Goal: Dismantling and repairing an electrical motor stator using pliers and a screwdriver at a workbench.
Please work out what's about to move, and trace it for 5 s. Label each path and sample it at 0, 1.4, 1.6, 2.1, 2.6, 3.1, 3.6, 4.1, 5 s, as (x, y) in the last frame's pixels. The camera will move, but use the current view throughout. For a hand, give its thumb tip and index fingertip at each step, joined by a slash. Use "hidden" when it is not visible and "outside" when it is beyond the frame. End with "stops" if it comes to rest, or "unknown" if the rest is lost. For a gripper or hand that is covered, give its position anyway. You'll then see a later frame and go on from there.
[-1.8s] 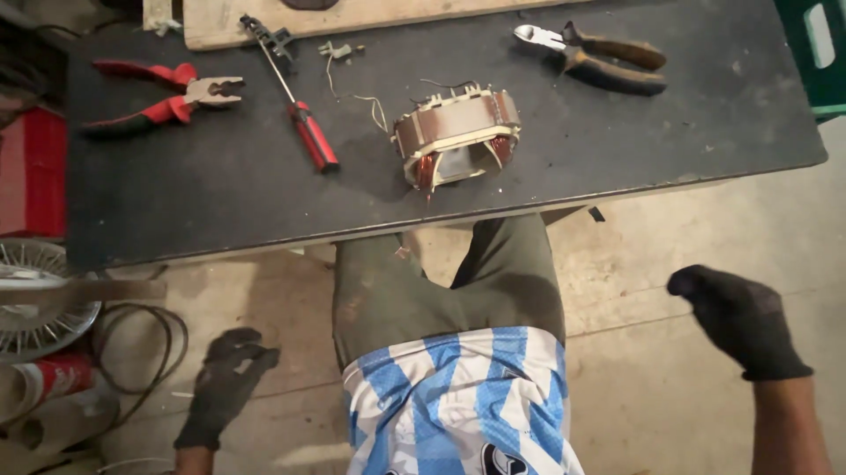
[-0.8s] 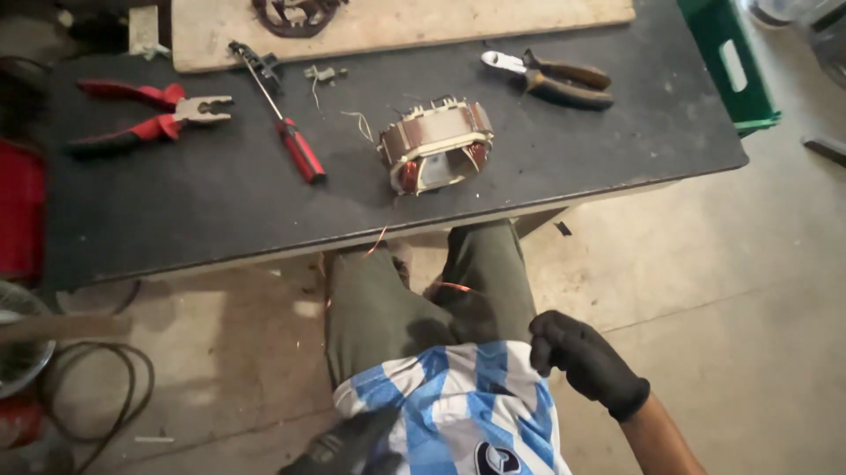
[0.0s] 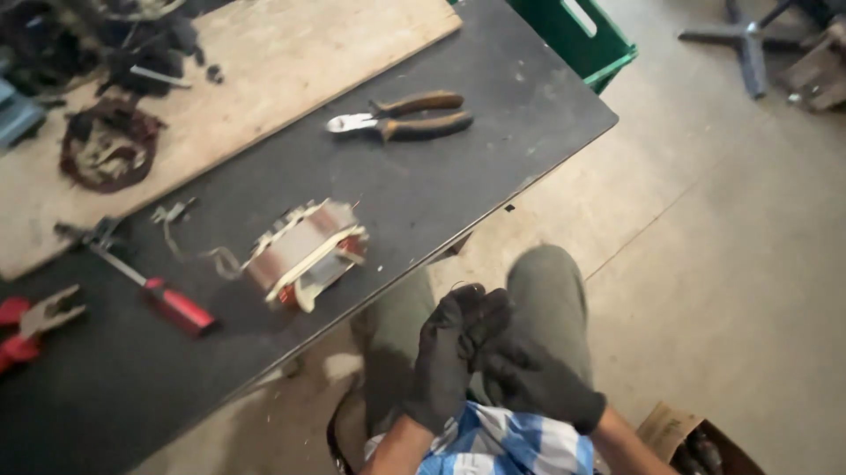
thin copper wire strand: (465, 286) hidden hidden hidden outside outside outside outside outside
left hand: (452, 298)/(477, 292) outside outside outside outside outside outside outside outside
right hand: (490, 355)/(491, 363) outside outside outside outside outside outside outside outside

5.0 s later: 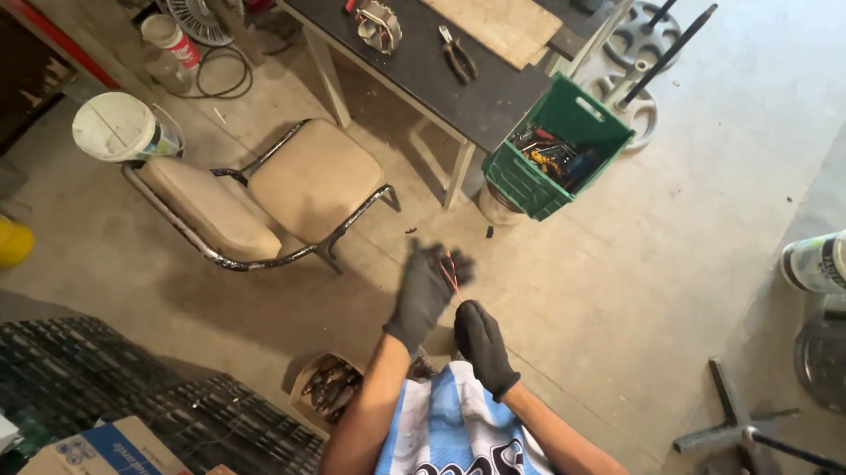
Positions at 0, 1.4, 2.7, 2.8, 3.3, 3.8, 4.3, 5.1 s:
thin copper wire strand: (452, 277) (454, 288) (485, 79) (479, 63) (470, 48) (449, 94) (444, 96) (542, 26)
left hand: (422, 244)/(441, 252) (356, 200)/(364, 207) (466, 50)/(476, 47) (465, 44)/(476, 41) (472, 40)/(488, 41) (457, 0)/(437, 41) (428, 28)/(441, 49) (477, 128)/(482, 131)
right hand: (464, 306)/(464, 329) (539, 331)/(524, 347) (499, 88)/(475, 109) (490, 77)/(479, 100) (458, 123)/(467, 90) (454, 107)/(450, 141) (447, 109)/(446, 141) (536, 42)/(521, 67)

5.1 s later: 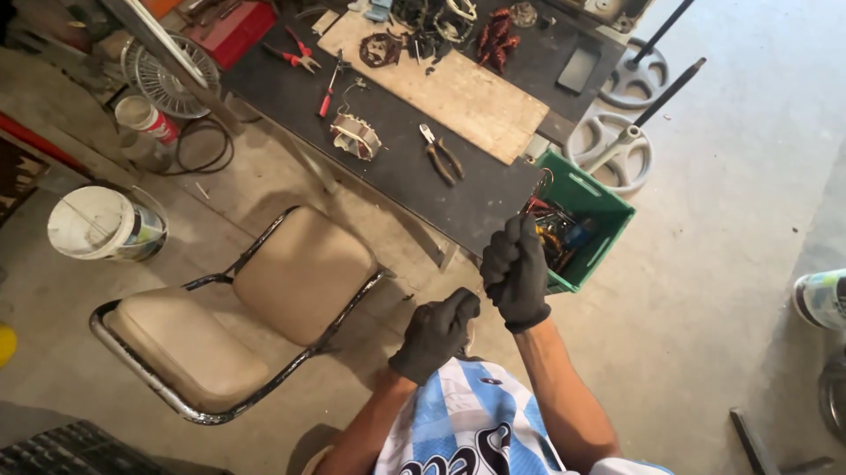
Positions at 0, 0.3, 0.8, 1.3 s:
thin copper wire strand: (534, 198) (512, 211) (440, 243) hidden
left hand: (471, 309)/(477, 308) (472, 303)/(471, 278) (454, 257)/(439, 222) (444, 238)/(453, 228)
right hand: (529, 217)/(515, 244) (508, 223)/(495, 252) (455, 272)/(450, 255) (454, 282)/(452, 287)

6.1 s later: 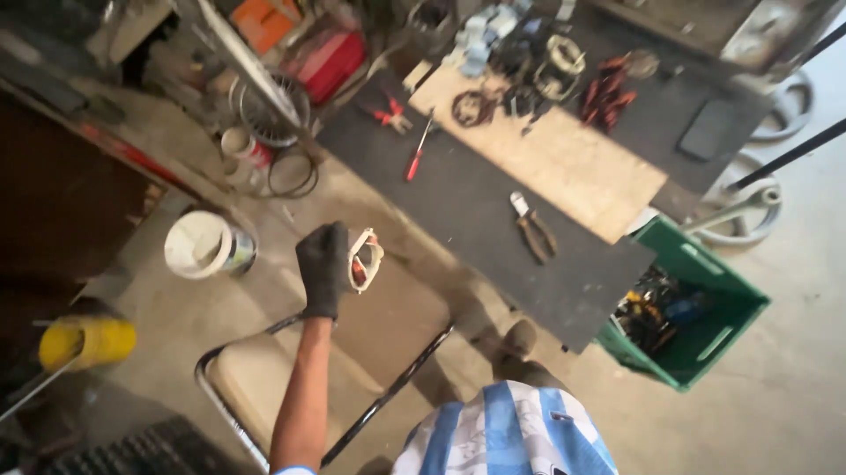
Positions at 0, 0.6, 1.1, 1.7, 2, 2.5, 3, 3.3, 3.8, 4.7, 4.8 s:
motor stator with copper windings: (362, 260) (462, 169) (440, 170) stops
thin copper wire strand: hidden hidden (667, 353) outside outside outside outside outside outside outside outside
left hand: (338, 228)/(346, 246) (456, 132)/(460, 139) (446, 162)/(436, 162) (524, 444)/(557, 454) outside outside outside outside outside outside outside

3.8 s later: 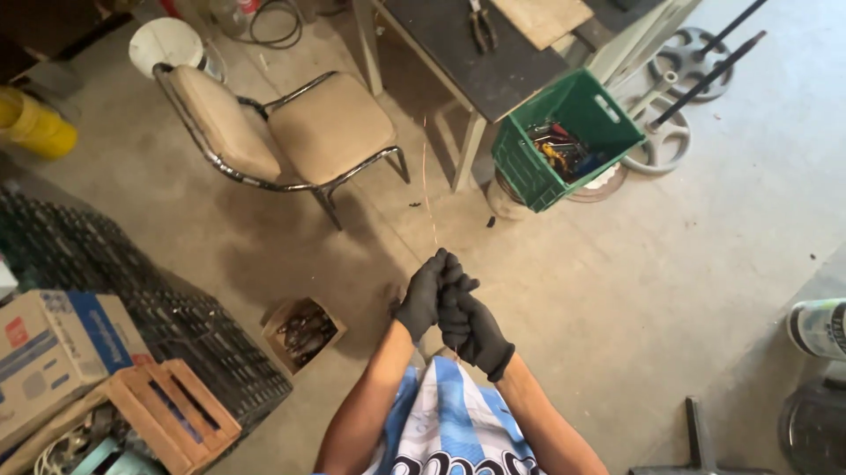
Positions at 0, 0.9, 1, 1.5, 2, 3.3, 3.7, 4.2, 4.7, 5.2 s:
thin copper wire strand: (436, 243) (454, 282) (459, 285) (458, 297) (408, 227) (405, 196) (412, 231) (397, 230) (394, 221) (416, 158)
left hand: (445, 250)/(453, 267) (451, 260)/(461, 257) (458, 270)/(464, 273) (453, 279)/(457, 247) (415, 256)/(429, 252) (415, 248)/(418, 256) (408, 241)/(417, 254) (400, 281)/(398, 273) (396, 236)/(392, 259) (356, 147)/(363, 157)
right hand: (451, 293)/(457, 304) (460, 308)/(462, 318) (467, 302)/(467, 312) (461, 306)/(471, 317) (465, 248)/(451, 245) (401, 188)/(397, 193) (400, 170)/(398, 184) (409, 181)/(407, 154) (399, 204)/(393, 192) (411, 186)/(402, 188)

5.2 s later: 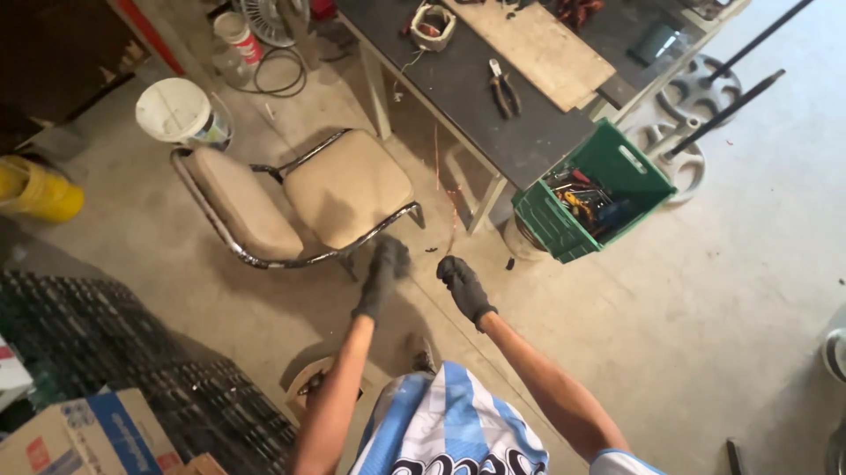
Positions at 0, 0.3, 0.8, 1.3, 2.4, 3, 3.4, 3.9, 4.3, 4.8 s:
thin copper wire strand: (451, 240) (435, 215) (425, 225) (435, 215) (438, 231) (431, 233) (431, 237) (443, 190) (421, 168) (431, 148)
left hand: (394, 244)/(401, 254) (444, 229)/(448, 246) (438, 226)/(440, 249) (440, 223)/(443, 241) (438, 230)/(449, 243) (432, 234)/(434, 245) (437, 237)/(431, 245) (411, 175)/(415, 183) (436, 172)/(440, 189) (440, 179)/(444, 199)
right hand: (447, 270)/(438, 272) (433, 265)/(431, 271) (431, 279)/(425, 287) (430, 283)/(429, 271) (424, 217)/(421, 206) (418, 232)/(420, 210) (423, 230)/(425, 222) (437, 207)/(437, 221) (429, 217)/(428, 205) (436, 169)/(422, 155)

